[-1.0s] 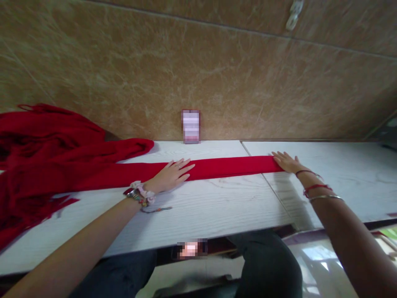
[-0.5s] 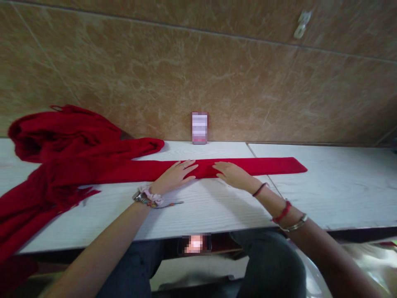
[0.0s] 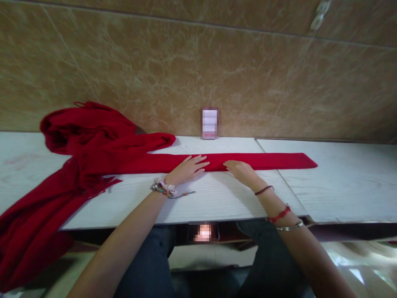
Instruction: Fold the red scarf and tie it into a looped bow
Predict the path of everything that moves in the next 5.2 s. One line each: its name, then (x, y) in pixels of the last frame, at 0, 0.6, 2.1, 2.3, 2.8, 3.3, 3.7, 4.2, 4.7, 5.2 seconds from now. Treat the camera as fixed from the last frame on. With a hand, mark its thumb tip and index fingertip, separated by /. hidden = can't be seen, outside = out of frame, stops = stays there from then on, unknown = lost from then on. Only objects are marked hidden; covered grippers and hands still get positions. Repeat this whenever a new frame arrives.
left hand: (203, 170)/(210, 164) (196, 166)/(207, 162) (212, 174)/(218, 166) (211, 174)/(217, 167) (232, 171)/(237, 164) (232, 170)/(236, 164) (202, 171)/(205, 162) (172, 170)/(176, 163) (169, 168)/(176, 165) (169, 168)/(175, 168)
right hand: (228, 168)/(222, 165) (235, 164)/(232, 165) (262, 166)/(257, 158) (281, 162)/(278, 156) (261, 162)/(254, 155) (291, 155)/(289, 148) (225, 172)/(221, 163) (208, 168)/(204, 163) (205, 168)/(202, 168) (204, 166)/(202, 169)

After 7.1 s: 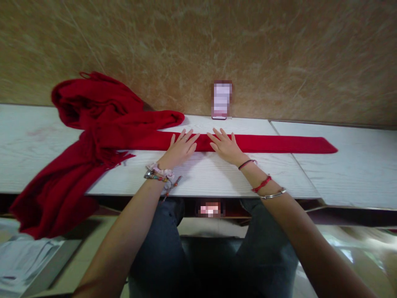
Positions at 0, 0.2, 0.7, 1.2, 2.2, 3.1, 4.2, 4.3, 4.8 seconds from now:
left hand: (195, 145)/(199, 135) (200, 143)/(201, 134) (197, 145)/(197, 136) (248, 143)/(248, 135) (191, 146)/(190, 137) (167, 148)/(170, 141) (189, 146)/(191, 138) stops
right hand: (211, 145)/(207, 135) (211, 147)/(208, 139) (281, 145)/(275, 140) (271, 145)/(263, 138) (215, 151)/(211, 142) (204, 150)/(197, 149) (199, 151)/(197, 141) (199, 148)/(197, 138) (241, 146)/(237, 142)

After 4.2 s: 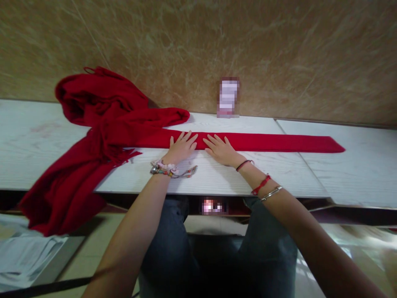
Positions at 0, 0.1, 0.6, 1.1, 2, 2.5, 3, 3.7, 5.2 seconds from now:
red scarf folded into a long strip: (223, 142) (223, 142) (223, 142) (223, 142) (223, 142) (225, 142) (268, 140) stops
left hand: (195, 144)/(197, 136) (195, 144)/(197, 136) (194, 144)/(196, 136) (234, 138)/(234, 129) (229, 144)/(229, 136) (198, 149)/(198, 139) (197, 148)/(197, 139) (158, 138)/(162, 135) (165, 135)/(170, 137)
right hand: (206, 149)/(203, 139) (206, 146)/(203, 136) (247, 145)/(242, 140) (252, 144)/(247, 135) (249, 142)/(244, 134) (247, 147)/(238, 140) (263, 137)/(257, 131) (212, 148)/(206, 141) (212, 148)/(206, 141)

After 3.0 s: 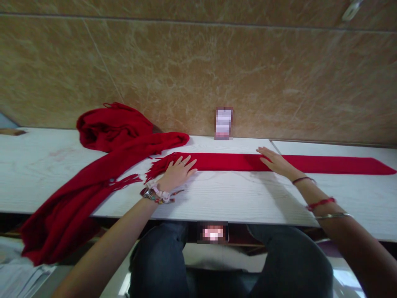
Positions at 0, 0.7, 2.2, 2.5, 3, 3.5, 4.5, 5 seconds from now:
left hand: (194, 170)/(195, 161) (158, 161)/(163, 158) (165, 158)/(171, 159) unknown
right hand: (259, 159)/(253, 152) (209, 170)/(204, 163) stops

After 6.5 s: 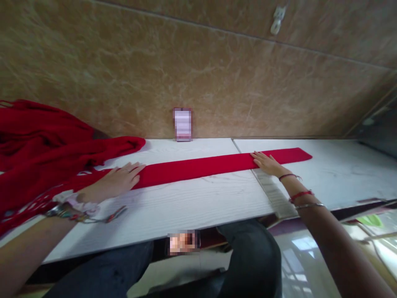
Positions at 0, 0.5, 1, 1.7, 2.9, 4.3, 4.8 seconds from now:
red scarf folded into a long strip: (222, 164) (222, 164) (222, 164) (217, 168) (183, 167) (189, 165) (190, 165)
left hand: (135, 175)/(142, 168) (222, 168)/(226, 160) (178, 179)/(187, 171) (198, 177)/(205, 169) (161, 183)/(163, 169) (152, 176)/(159, 167) (151, 175)/(157, 164)
right hand: (253, 160)/(247, 154) (251, 156)/(248, 148) (226, 164)/(224, 157) (253, 161)/(249, 158) (205, 160)/(206, 163) (204, 170)/(197, 169) (196, 167)/(189, 161)

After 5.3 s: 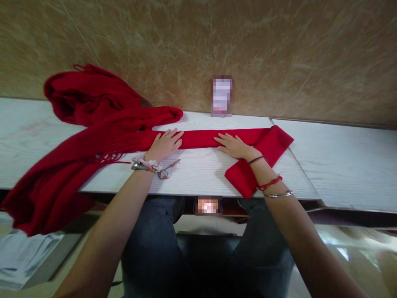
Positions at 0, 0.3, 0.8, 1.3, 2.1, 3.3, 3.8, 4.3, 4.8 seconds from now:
red scarf folded into a long strip: (231, 138) (231, 138) (232, 138) (248, 138) (250, 138) (248, 139) (249, 138) (246, 136) (246, 133)
left hand: (180, 141)/(183, 132) (165, 138)/(165, 131) (180, 142)/(183, 134) (191, 141)/(194, 134) (169, 141)/(172, 132) (143, 141)/(145, 135) (178, 137)/(179, 122) (172, 137)/(172, 127) (199, 99)/(200, 85)
right hand: (217, 148)/(213, 139) (218, 149)/(213, 139) (203, 148)/(199, 135) (219, 150)/(214, 140) (224, 150)/(218, 139) unknown

